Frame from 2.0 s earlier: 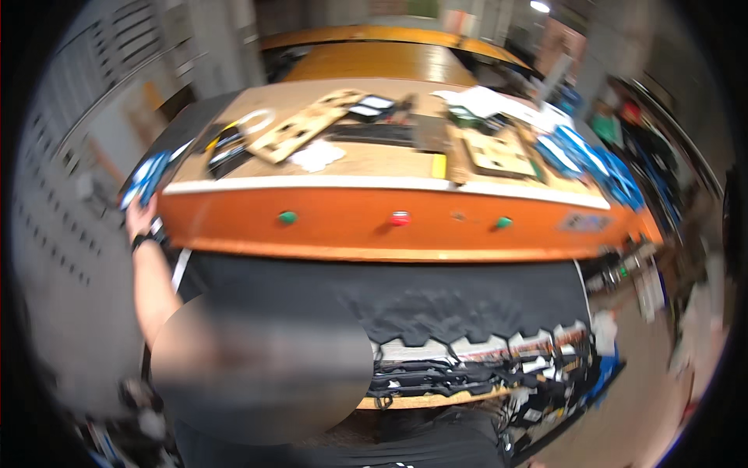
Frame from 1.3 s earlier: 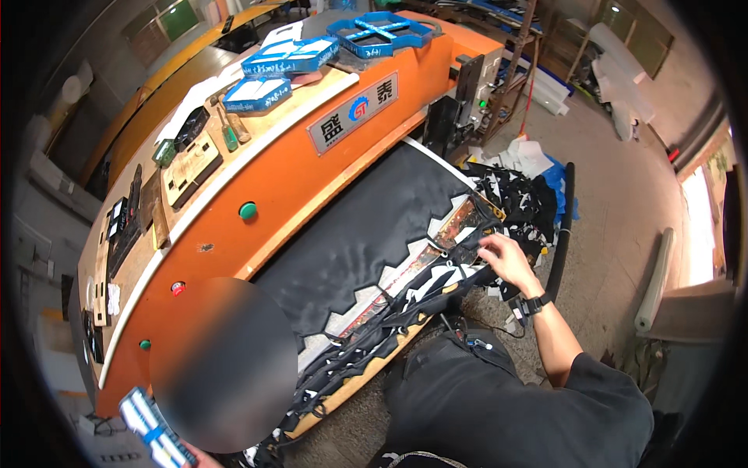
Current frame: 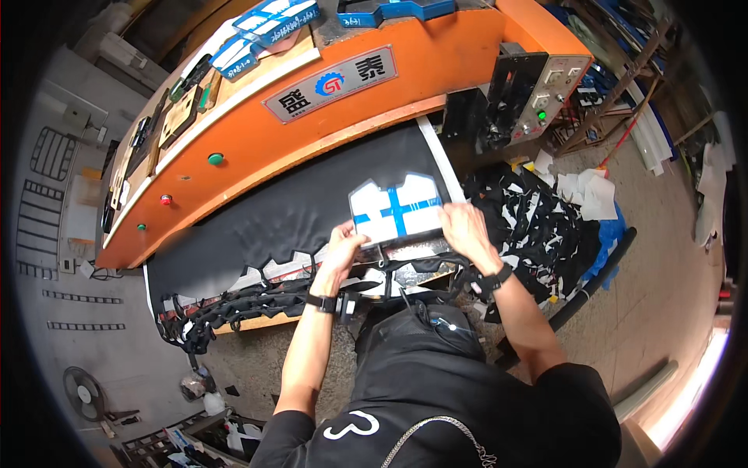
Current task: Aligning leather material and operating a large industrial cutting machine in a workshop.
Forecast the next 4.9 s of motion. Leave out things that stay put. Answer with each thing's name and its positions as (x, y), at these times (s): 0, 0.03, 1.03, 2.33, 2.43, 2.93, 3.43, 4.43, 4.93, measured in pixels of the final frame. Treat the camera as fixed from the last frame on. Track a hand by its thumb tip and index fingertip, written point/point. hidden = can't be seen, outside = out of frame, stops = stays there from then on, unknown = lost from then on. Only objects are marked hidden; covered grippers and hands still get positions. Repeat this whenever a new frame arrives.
blue and white cutting die: (396, 212) (395, 205) (400, 189) (403, 189) (403, 189) (392, 183) (387, 151) stops
sliding press table with wooden edge: (280, 319) (280, 319) (280, 319) (280, 319) (280, 319) (280, 319) (280, 319) (280, 319) (229, 245)
left hand: (366, 239)/(373, 227) (366, 233)/(372, 221) (391, 222)/(360, 191) (390, 227)/(365, 195) (389, 229)/(362, 196) (375, 217)/(346, 187) (326, 193)/(313, 179) (252, 273)/(249, 271) (261, 248)/(246, 240)
right hand: (441, 210)/(451, 220) (440, 203)/(450, 213) (444, 209)/(438, 176) (437, 210)/(442, 176) (435, 210)/(442, 177) (425, 200)/(437, 167) (491, 263)/(499, 261) (377, 229)/(380, 221) (235, 207)/(237, 197)

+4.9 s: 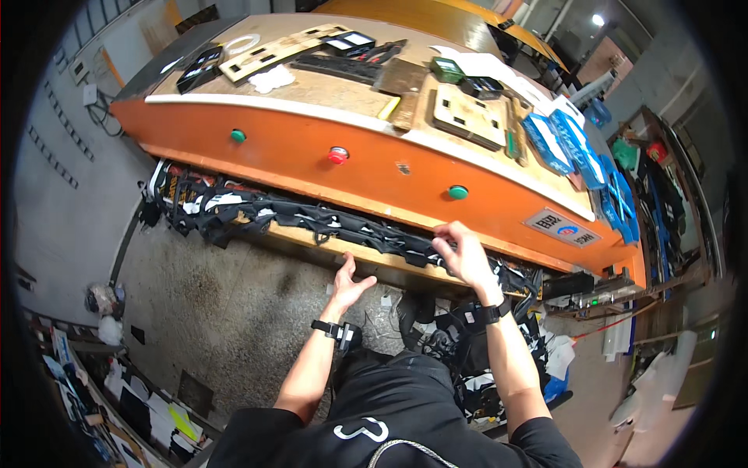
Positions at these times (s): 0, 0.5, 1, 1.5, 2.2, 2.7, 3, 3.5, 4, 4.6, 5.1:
blue and white cutting die: (526, 274) (526, 274) (526, 274) (526, 274) (526, 274) (526, 274) (515, 291) (521, 304) (485, 291) (466, 295) (468, 292)
sliding press table with wooden edge: (339, 247) (348, 247) (361, 250) (385, 256) (388, 295) (373, 349) stops
left hand: (371, 275)/(344, 249) (259, 136)/(239, 129) (386, 279)/(384, 247) (378, 272)/(380, 248) (379, 306)/(372, 287) (499, 280)/(494, 265) (496, 289)/(489, 283) (502, 306)/(500, 296) (449, 287)/(451, 277) (426, 295)/(428, 280) (423, 294)/(427, 278)
right hand: (438, 243)/(439, 233) (444, 212)/(445, 208) (452, 292)/(461, 271) (435, 294)/(452, 269) (490, 333)/(489, 312) (539, 302)/(544, 296) (536, 304)/(536, 300) (532, 316)/(532, 313) (502, 305)/(503, 300) (483, 309)/(483, 305) (500, 298)/(485, 299)

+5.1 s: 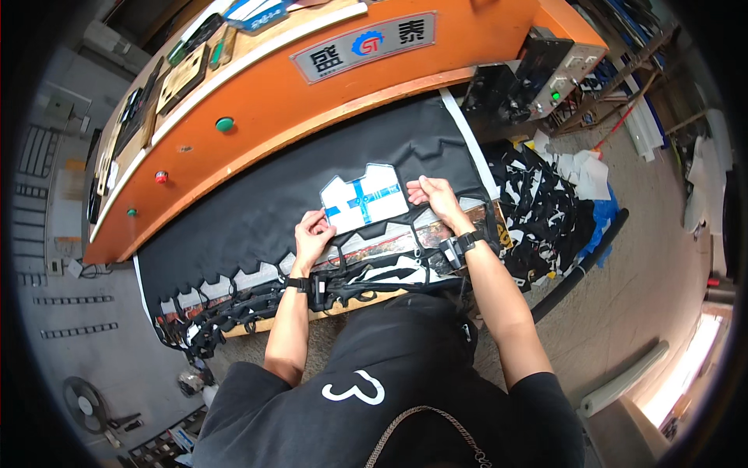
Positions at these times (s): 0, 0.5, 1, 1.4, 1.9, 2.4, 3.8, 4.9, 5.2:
blue and white cutting die: (363, 199) (366, 193) (362, 186) (349, 196) stops
sliding press table with wooden edge: (325, 310) (325, 310) (325, 310) (305, 312) (266, 321) (226, 360) (323, 259) (279, 278) (318, 308)
left hand: (335, 230)/(329, 211) (336, 227)/(332, 210) (337, 208)/(328, 189) (297, 262)/(291, 252) (235, 360)/(223, 354) (134, 345)/(120, 338) (268, 311)/(237, 279) (249, 332)/(237, 319) (272, 348)/(256, 329)
right hand: (421, 176)/(409, 187) (413, 181)/(406, 191) (428, 164)/(424, 167) (371, 291)/(372, 274) (359, 308)/(348, 272) (225, 312)/(232, 309) (430, 416)/(426, 415) (379, 424)/(375, 424) (445, 397)/(442, 397)

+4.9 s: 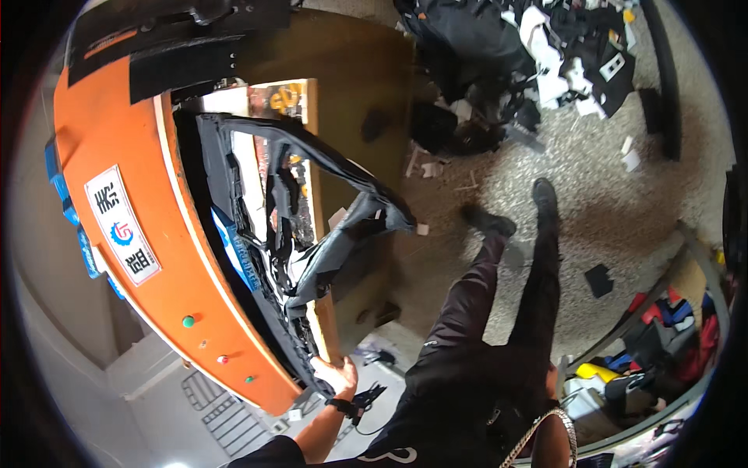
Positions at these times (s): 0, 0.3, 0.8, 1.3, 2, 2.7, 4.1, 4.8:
blue and white cutting die: (236, 249) (236, 249) (236, 249) (258, 243) (212, 269) (273, 297) (287, 285) (284, 288)
sliding press table with wooden edge: (324, 310) (367, 310) (354, 352) (325, 369) stops
left hand: (341, 360)/(322, 359) (369, 360)/(344, 356) (365, 364)/(351, 355) (267, 314)/(265, 311) (240, 281)/(245, 276) (295, 309)/(300, 305) stops
right hand: (546, 361)/(545, 361) (600, 298)/(598, 298) (345, 122)/(356, 112) (273, 192)/(279, 173) (227, 212)/(233, 197) (277, 275)/(284, 265) (266, 204)/(267, 167) (267, 210)/(259, 180)

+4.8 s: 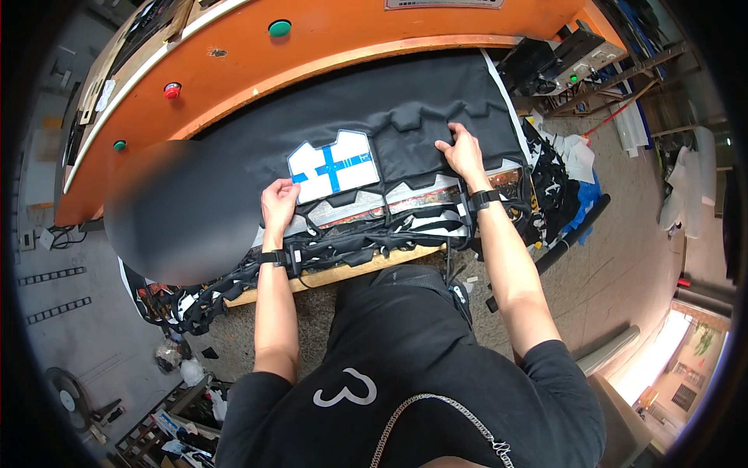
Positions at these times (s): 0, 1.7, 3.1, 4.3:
left hand: (297, 184)/(294, 183) (296, 181)/(296, 180) (285, 194)/(289, 187) (152, 286)/(153, 282)
right hand: (438, 144)/(451, 127) (388, 197)/(380, 158) (385, 232)/(389, 225) (343, 276)/(348, 271)

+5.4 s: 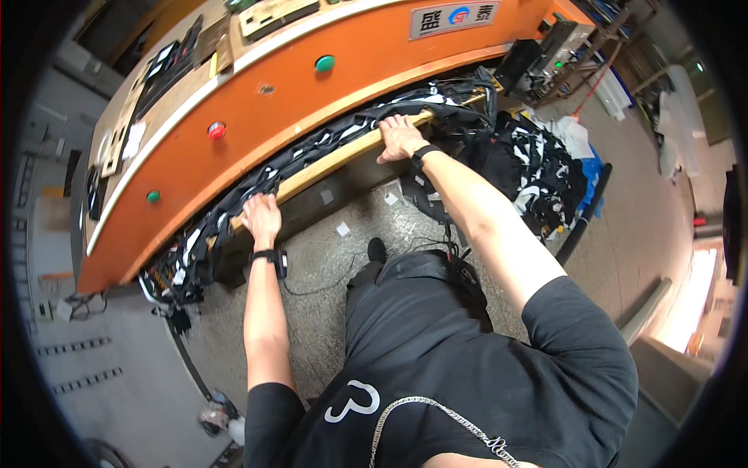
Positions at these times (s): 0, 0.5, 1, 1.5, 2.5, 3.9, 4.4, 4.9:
blue and white cutting die: (329, 82) (329, 82) (329, 82) (330, 88) (285, 82) (275, 119) stops
left hand: (271, 196)/(260, 195) (273, 199)/(260, 197) (252, 162)/(245, 159) (309, 109)/(306, 111) (262, 107)/(262, 103) (252, 142)/(250, 142) stops
right hand: (380, 160)/(382, 126) (382, 153)/(382, 127) (386, 115)/(392, 122) (363, 80)/(370, 79) (320, 74)/(324, 72) (312, 101)/(307, 110) stops

